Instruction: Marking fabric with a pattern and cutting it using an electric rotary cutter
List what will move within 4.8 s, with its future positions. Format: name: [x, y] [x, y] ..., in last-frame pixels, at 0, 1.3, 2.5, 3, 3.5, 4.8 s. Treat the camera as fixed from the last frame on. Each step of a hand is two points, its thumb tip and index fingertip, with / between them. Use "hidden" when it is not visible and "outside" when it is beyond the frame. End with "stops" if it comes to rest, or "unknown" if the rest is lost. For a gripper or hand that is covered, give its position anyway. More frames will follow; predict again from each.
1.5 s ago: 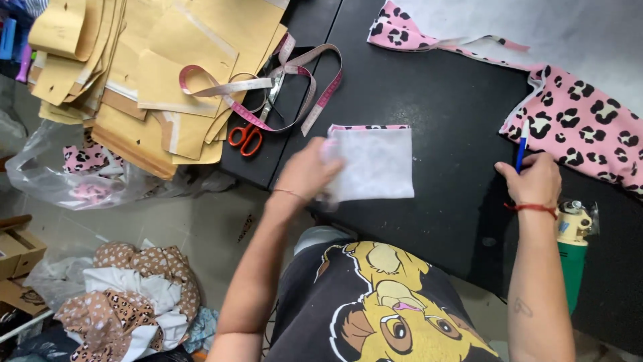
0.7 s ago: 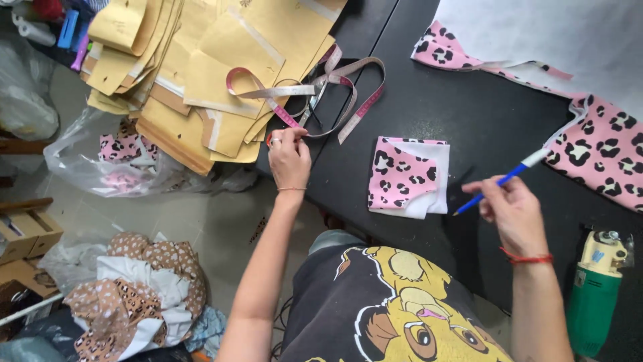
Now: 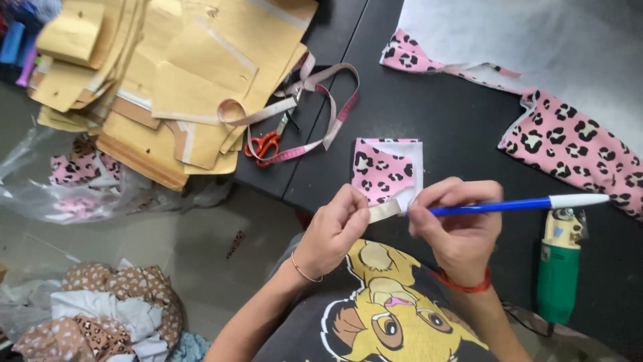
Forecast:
blue pen with white cap: [517, 205] [478, 207] [403, 189] [395, 180] [469, 197] [437, 219]
roll of masking tape: [380, 211] [384, 205] [291, 150] stops
small bundle of cut pink leopard fabric: [388, 173] [388, 173] [388, 173] [389, 174] outside outside
green electric rotary cutter: [559, 266] [559, 266] [559, 266] [559, 266] [559, 266] [566, 254]
thin pink leopard fabric scrap: [432, 62] [432, 62] [432, 62] [432, 62] [432, 62] [451, 64]
left hand: [367, 213]/[365, 214] [381, 212]/[375, 214] [313, 166]/[314, 146] [371, 165]/[354, 152] outside [466, 63]/[455, 60]
right hand: [415, 203]/[448, 205] [426, 181]/[417, 189] [391, 180]/[395, 177] [398, 174]/[405, 162] [452, 179]/[455, 185] [571, 255]/[567, 247]

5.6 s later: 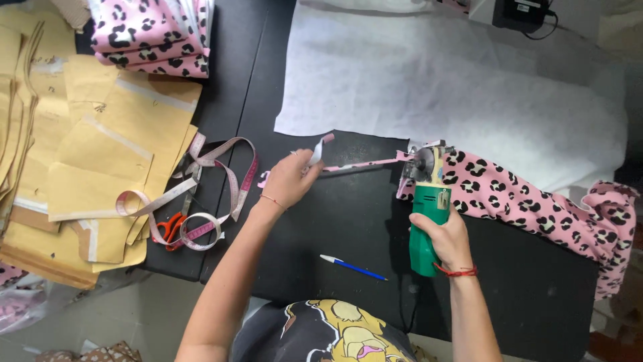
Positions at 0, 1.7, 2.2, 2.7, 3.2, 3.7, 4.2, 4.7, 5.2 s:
green electric rotary cutter: [429, 211] [450, 288] [444, 278] stops
thin pink leopard fabric scrap: [313, 166] outside hidden hidden hidden hidden hidden hidden hidden
large pink leopard fabric with white back: [462, 121] [462, 121] [469, 115] [458, 167] [460, 187] [446, 144] [432, 145] [436, 141] [392, 125]
left hand: [321, 168]/[312, 167] outside [295, 117]/[279, 107] [275, 217]/[279, 217] [247, 236]/[248, 203] [257, 104]/[270, 105] [266, 103]/[254, 96] [305, 211]/[291, 166] [197, 184]/[198, 182]
right hand: [407, 217]/[425, 206] [474, 278]/[487, 277] [552, 221]/[552, 227] outside/[627, 333] outside unknown

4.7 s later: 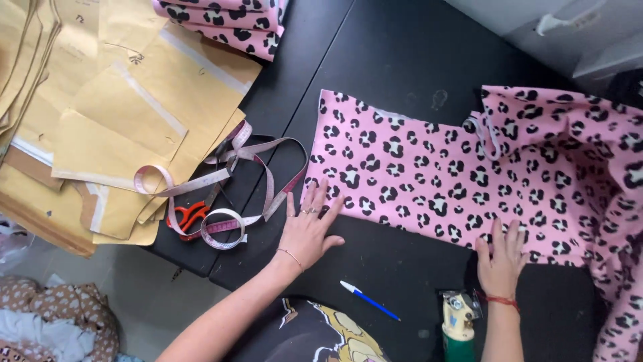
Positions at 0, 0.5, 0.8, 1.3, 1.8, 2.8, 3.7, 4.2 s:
blue pen with white cap: [370, 301] [365, 294] [369, 286] [430, 247] [437, 177] [437, 244] [220, 195] [222, 176]
large pink leopard fabric with white back: [472, 181] [416, 162] stops
tan paper sleeve pattern marked L: [119, 136] [119, 136] [112, 144] [306, 173] [374, 166] [358, 249] [140, 225] [146, 173]
left hand: [342, 243]/[345, 196] [241, 198]/[243, 195] [194, 148]/[142, 118] [245, 198]/[251, 174] [335, 139]/[331, 112] [301, 263]/[302, 232] [55, 214]/[73, 200] outside
right hand: [480, 240]/[497, 220] [366, 310]/[377, 297] [369, 303]/[374, 302] [406, 254]/[413, 246] [411, 180]/[422, 178] [410, 250]/[418, 246] [177, 196]/[177, 192] [177, 172]/[184, 171]

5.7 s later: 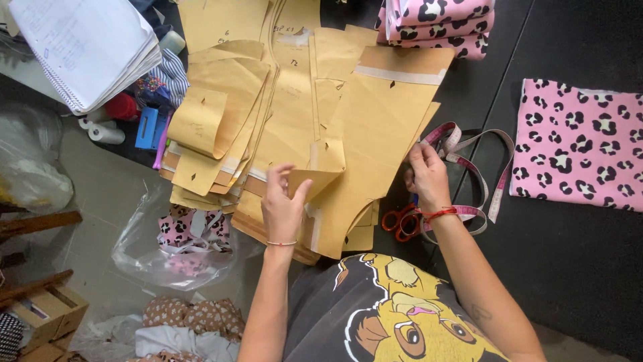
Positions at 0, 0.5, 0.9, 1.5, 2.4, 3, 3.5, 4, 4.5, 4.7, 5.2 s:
blue pen with white cap: hidden [415, 165] [439, 155] [403, 94] [396, 90] [597, 184] outside outside [642, 187] [635, 190] outside
tan paper sleeve pattern marked L: [320, 166] [327, 147] [316, 136] [298, 117] [296, 130] stops
tan paper sleeve pattern marked M: hidden hidden [357, 96] [356, 94] [370, 99] [538, 165] [601, 205] [633, 204] [595, 146] [590, 149] outside
large tan paper bodice pattern with taped edges: [374, 141] [369, 124] [302, 109] [293, 86] [308, 109] stops
tan paper sleeve pattern marked 6: [417, 131] [406, 140] [387, 155] [359, 158] stops
left hand: [310, 186]/[298, 172] [367, 206]/[349, 172] [288, 180]/[277, 165] [277, 188]/[291, 146] [371, 182]/[363, 156] [508, 163]/[504, 139] [576, 190]/[554, 219] [584, 205]/[566, 199] [567, 120]/[568, 107] [559, 127]/[567, 110] outside
right hand: [415, 144]/[406, 149] [398, 156]/[405, 153] [419, 155]/[423, 153] [386, 110]/[395, 97] [390, 106]/[398, 104] [587, 180]/[589, 184] outside outside [618, 195]/[625, 194] [617, 200]/[621, 200] outside

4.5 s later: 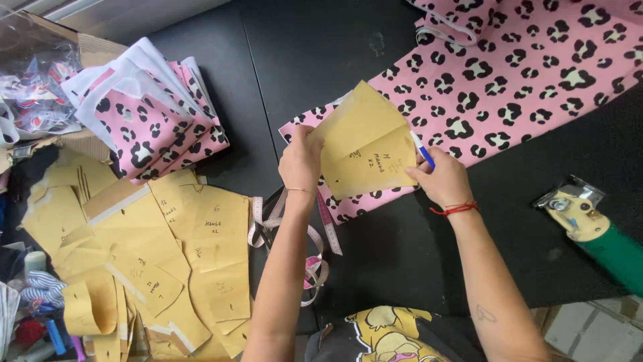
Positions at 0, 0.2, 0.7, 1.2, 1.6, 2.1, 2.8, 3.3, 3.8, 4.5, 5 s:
blue pen with white cap: [424, 153] [421, 159] [381, 78] [309, 120] [407, 106] [408, 111] [409, 112] [402, 119] [403, 116] [400, 118] [408, 114]
tan paper sleeve pattern marked M: [364, 143] [362, 147] [380, 151] [354, 135] [352, 150] [356, 143] [355, 146] [354, 146] [353, 143] [349, 147] [350, 147]
left hand: [319, 143]/[310, 134] [319, 151]/[310, 138] [402, 211]/[409, 214] [367, 200]/[361, 173] [361, 199]/[353, 171] [363, 192]/[350, 155] [348, 207]/[329, 139] [352, 207]/[327, 143] [368, 187]/[356, 151] [323, 177]/[291, 154] [317, 179]/[300, 154]
right hand: [408, 173]/[418, 165] [409, 178]/[419, 172] [402, 72]/[376, 75] [317, 123]/[301, 114] [387, 128]/[398, 119] [398, 125]/[407, 126] [395, 130]/[405, 128] [389, 135]/[401, 132] [388, 135]/[402, 129] [386, 138]/[399, 130] [388, 135]/[402, 125]

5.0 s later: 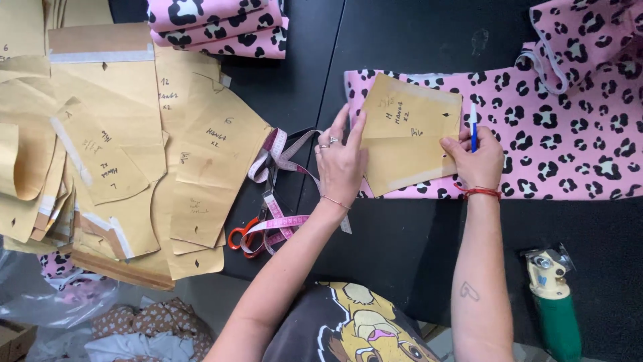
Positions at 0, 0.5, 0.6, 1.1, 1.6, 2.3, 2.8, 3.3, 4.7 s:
blue pen with white cap: [473, 130] [480, 128] [521, 139] [480, 133] [478, 209] [423, 83] [501, 106] [387, 160] [467, 172]
left hand: [360, 147]/[365, 115] [402, 182]/[431, 134] [407, 176]/[433, 133] [436, 149]/[454, 111] [438, 163]/[453, 111] [410, 162]/[391, 90] [409, 154]/[400, 103] [424, 189]/[418, 191] [376, 168]/[412, 158]
right hand: [443, 139]/[460, 137] [455, 139]/[467, 138] [496, 137]/[490, 143] [474, 124]/[476, 115] [472, 189]/[472, 191] [401, 78]/[400, 73] [476, 98]/[477, 95] [377, 178]/[375, 173] [439, 169]/[443, 165]

